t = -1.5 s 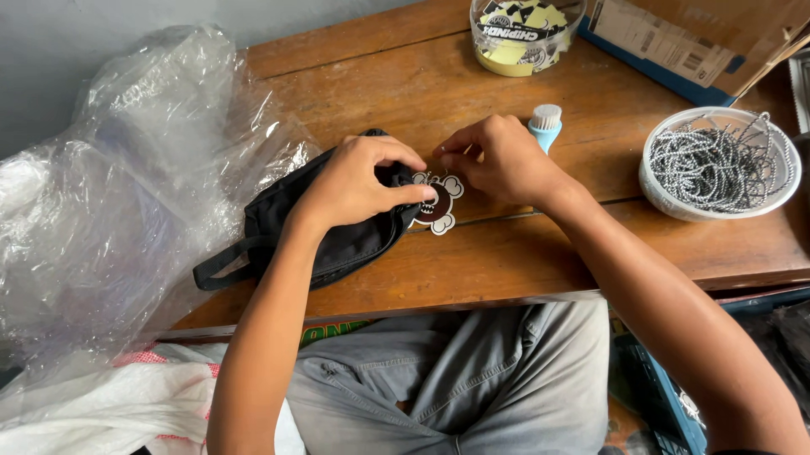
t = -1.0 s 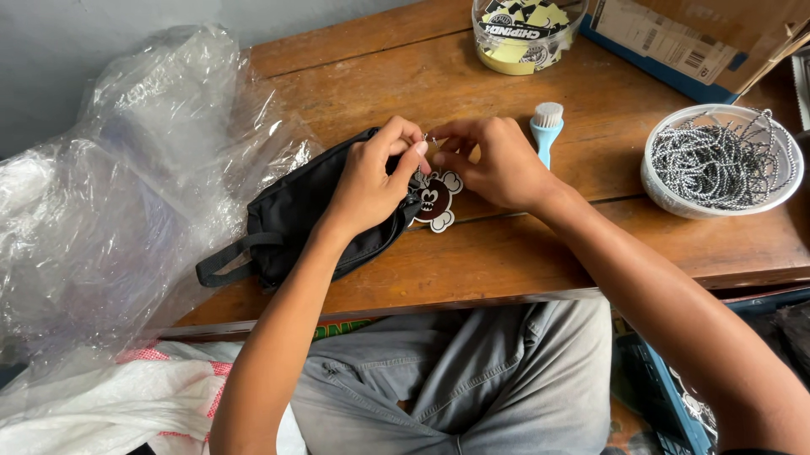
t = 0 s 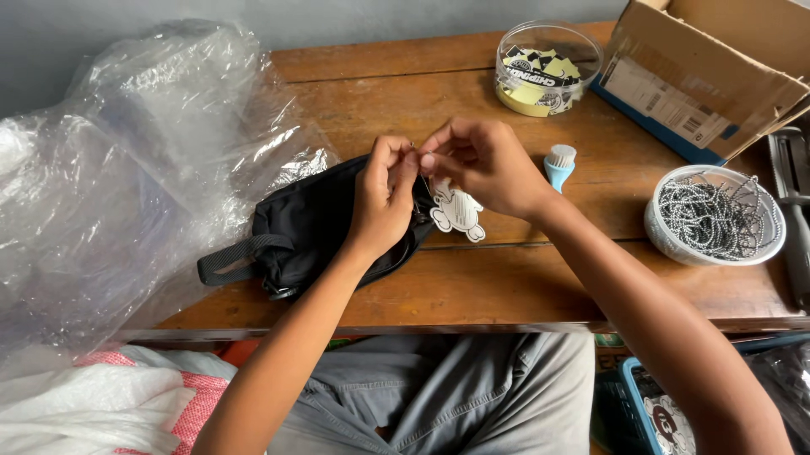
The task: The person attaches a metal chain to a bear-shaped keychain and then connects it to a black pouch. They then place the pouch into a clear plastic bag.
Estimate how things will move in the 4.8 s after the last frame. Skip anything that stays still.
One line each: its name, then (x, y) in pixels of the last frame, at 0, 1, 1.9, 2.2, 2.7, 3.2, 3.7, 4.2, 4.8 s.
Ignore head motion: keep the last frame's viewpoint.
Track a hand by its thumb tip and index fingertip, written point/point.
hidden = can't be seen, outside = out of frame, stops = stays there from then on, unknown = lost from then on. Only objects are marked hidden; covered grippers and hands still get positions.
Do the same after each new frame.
small metal ball chain: (423, 174) (432, 169) (435, 189) (432, 188) (434, 186) (439, 193) (439, 181) stops
left hand: (411, 156)/(413, 157) (427, 164)/(431, 161) (431, 172)/(435, 178) (430, 173)/(433, 173) (432, 173)/(435, 170) (437, 177)/(437, 177) (432, 173)/(431, 172) (429, 167)/(427, 172) (425, 166)/(426, 168)
right hand: (423, 166)/(423, 158) (437, 165)/(439, 162) (432, 181)/(446, 184) (438, 179)/(435, 186) (444, 175)/(443, 183) (450, 176)/(444, 170) (444, 168)/(439, 166) (451, 162)/(449, 164) (447, 163)/(443, 158)

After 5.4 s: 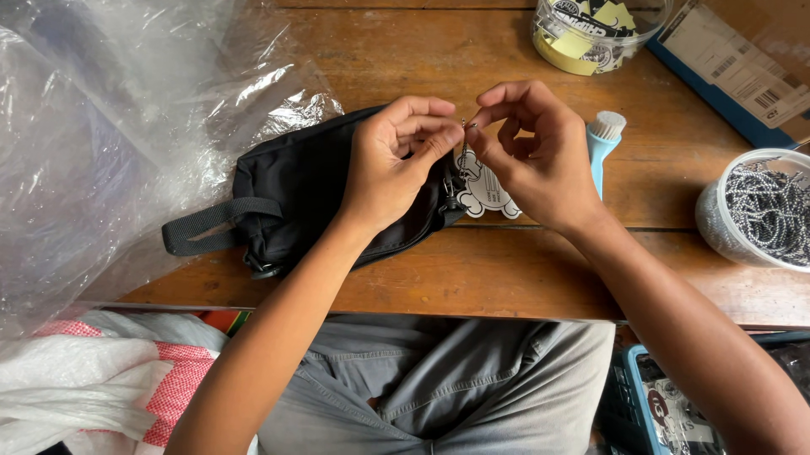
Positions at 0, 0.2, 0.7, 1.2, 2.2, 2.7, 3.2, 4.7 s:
left hand: (461, 133)/(454, 114) (461, 136)/(454, 112) (462, 136)/(463, 132) (462, 138)/(460, 138) (453, 139)/(443, 119) (452, 147)/(438, 129) (468, 148)/(464, 148) (459, 135)/(458, 137)
right hand: (468, 133)/(484, 107) (468, 128)/(485, 101) (472, 130)/(485, 98) (481, 130)/(482, 105) (466, 138)/(472, 115) (465, 147)/(461, 142) (471, 135)/(479, 136) (478, 133)/(475, 126)

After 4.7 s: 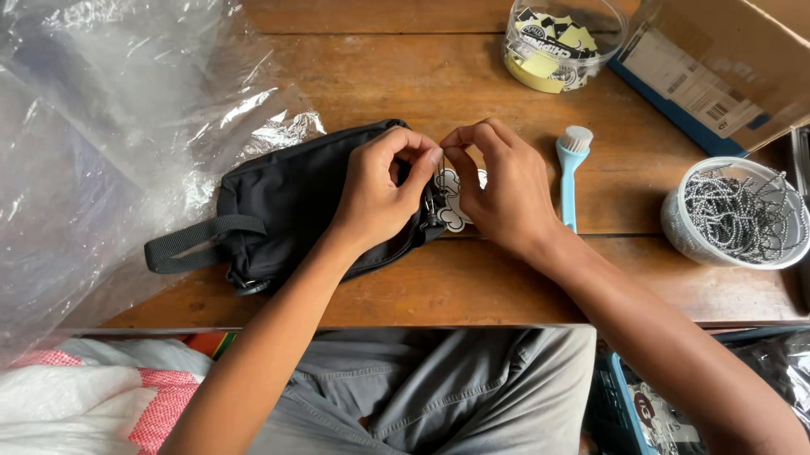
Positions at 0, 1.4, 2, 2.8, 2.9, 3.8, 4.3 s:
left hand: (437, 152)/(436, 154) (438, 158)/(443, 162) (431, 159)/(431, 163) (432, 157)/(430, 158) (431, 156)/(429, 157) (434, 159)/(434, 163) (432, 167)/(431, 174)
right hand: (454, 150)/(451, 144) (449, 155)/(450, 166) (454, 154)/(453, 156) (440, 174)/(444, 160) (445, 170)/(447, 159) (453, 168)/(449, 157) (457, 174)/(452, 168)

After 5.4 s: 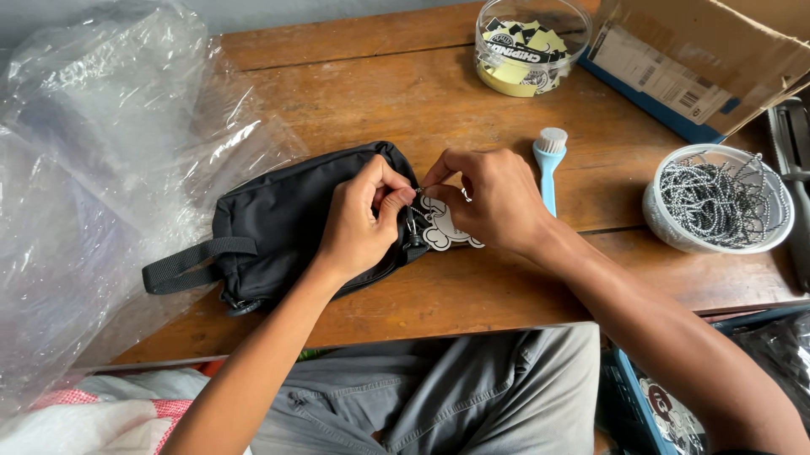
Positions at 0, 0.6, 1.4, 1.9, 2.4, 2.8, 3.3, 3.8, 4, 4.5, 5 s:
black zip pouch with red and white print: (310, 226) (310, 226) (310, 226) (310, 226) (310, 226) (310, 226) (286, 224) (390, 212) (401, 205) (384, 202) (382, 156)
bear-shaped keychain tag: (449, 224) (451, 227) (453, 229) (452, 229) (454, 220) (456, 211) (459, 179) (426, 141) (432, 137) (405, 157) (424, 142)
small metal ball chain: (418, 198) (419, 202) (421, 208) (420, 208) (418, 204) (425, 218) (417, 171) (421, 108) (426, 106) (418, 124) (407, 146)
left hand: (413, 186)/(408, 193) (413, 191)/(403, 200) (412, 198)/(403, 209) (411, 199)/(404, 209) (413, 192)/(404, 196) (413, 278)/(380, 211) (326, 207)/(316, 201) (377, 95)/(388, 96) (392, 79)/(397, 98) (370, 153)/(388, 99) (292, 267)/(277, 243)
right hand: (436, 191)/(433, 185) (436, 195)/(435, 190) (439, 202)/(442, 200) (439, 203)/(443, 202) (426, 227)/(427, 189) (444, 259)/(431, 192) (455, 167)/(445, 158) (449, 162)/(447, 88) (447, 159)/(448, 103) (425, 171)/(408, 121) (376, 207)/(374, 153)

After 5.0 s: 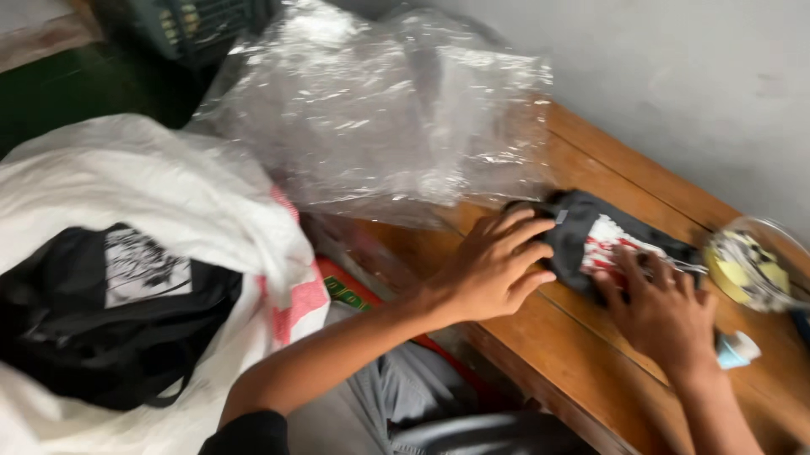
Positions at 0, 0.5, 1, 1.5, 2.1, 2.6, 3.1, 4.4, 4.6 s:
black zip pouch with red and white print: (614, 250) (634, 256) stops
bear-shaped keychain tag: (643, 265) (671, 268) stops
small metal ball chain: (687, 267) hidden hidden hidden hidden hidden hidden hidden (741, 272)
clear plastic bag: hidden (404, 114) (389, 114) (408, 98) (553, 31) (722, 90) outside outside outside
left hand: (549, 270)/(546, 248) (333, 208)/(301, 185) (323, 204)/(303, 149) (344, 134)/(342, 143) (300, 132)/(303, 144) (334, 115)/(277, 75) (667, 178)/(672, 150) (687, 323)/(671, 331) (683, 324)/(667, 338)
right hand: (597, 278)/(616, 245) (410, 203)/(416, 157) (412, 130)/(398, 129) (459, 82)/(465, 99) (644, 46)/(627, 53) outside outside (781, 335)/outside outside

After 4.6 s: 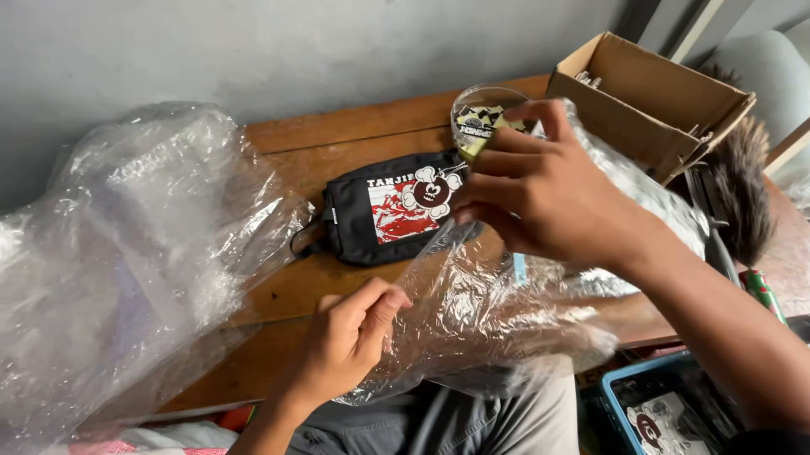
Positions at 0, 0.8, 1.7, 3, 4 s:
black zip pouch with red and white print: (395, 207) (395, 207) (395, 207) (321, 136) (171, 236)
bear-shaped keychain tag: (432, 192) (432, 192) (432, 192) (391, 91) (215, 191)
clear plastic bag: (519, 284) (441, 312) (424, 321) (406, 324) (407, 272)
small light blue brush: (519, 259) (519, 259) (519, 259) (519, 259) (533, 223)
left hand: (398, 299)/(409, 307) (306, 272)/(314, 294) (280, 279)/(291, 295) (275, 83)/(270, 98) (317, 251)/(311, 220)
right hand: (448, 213)/(463, 213) (511, 222)/(519, 227) (577, 211)/(578, 212) (424, 388)/(407, 318) (418, 256)/(423, 237)

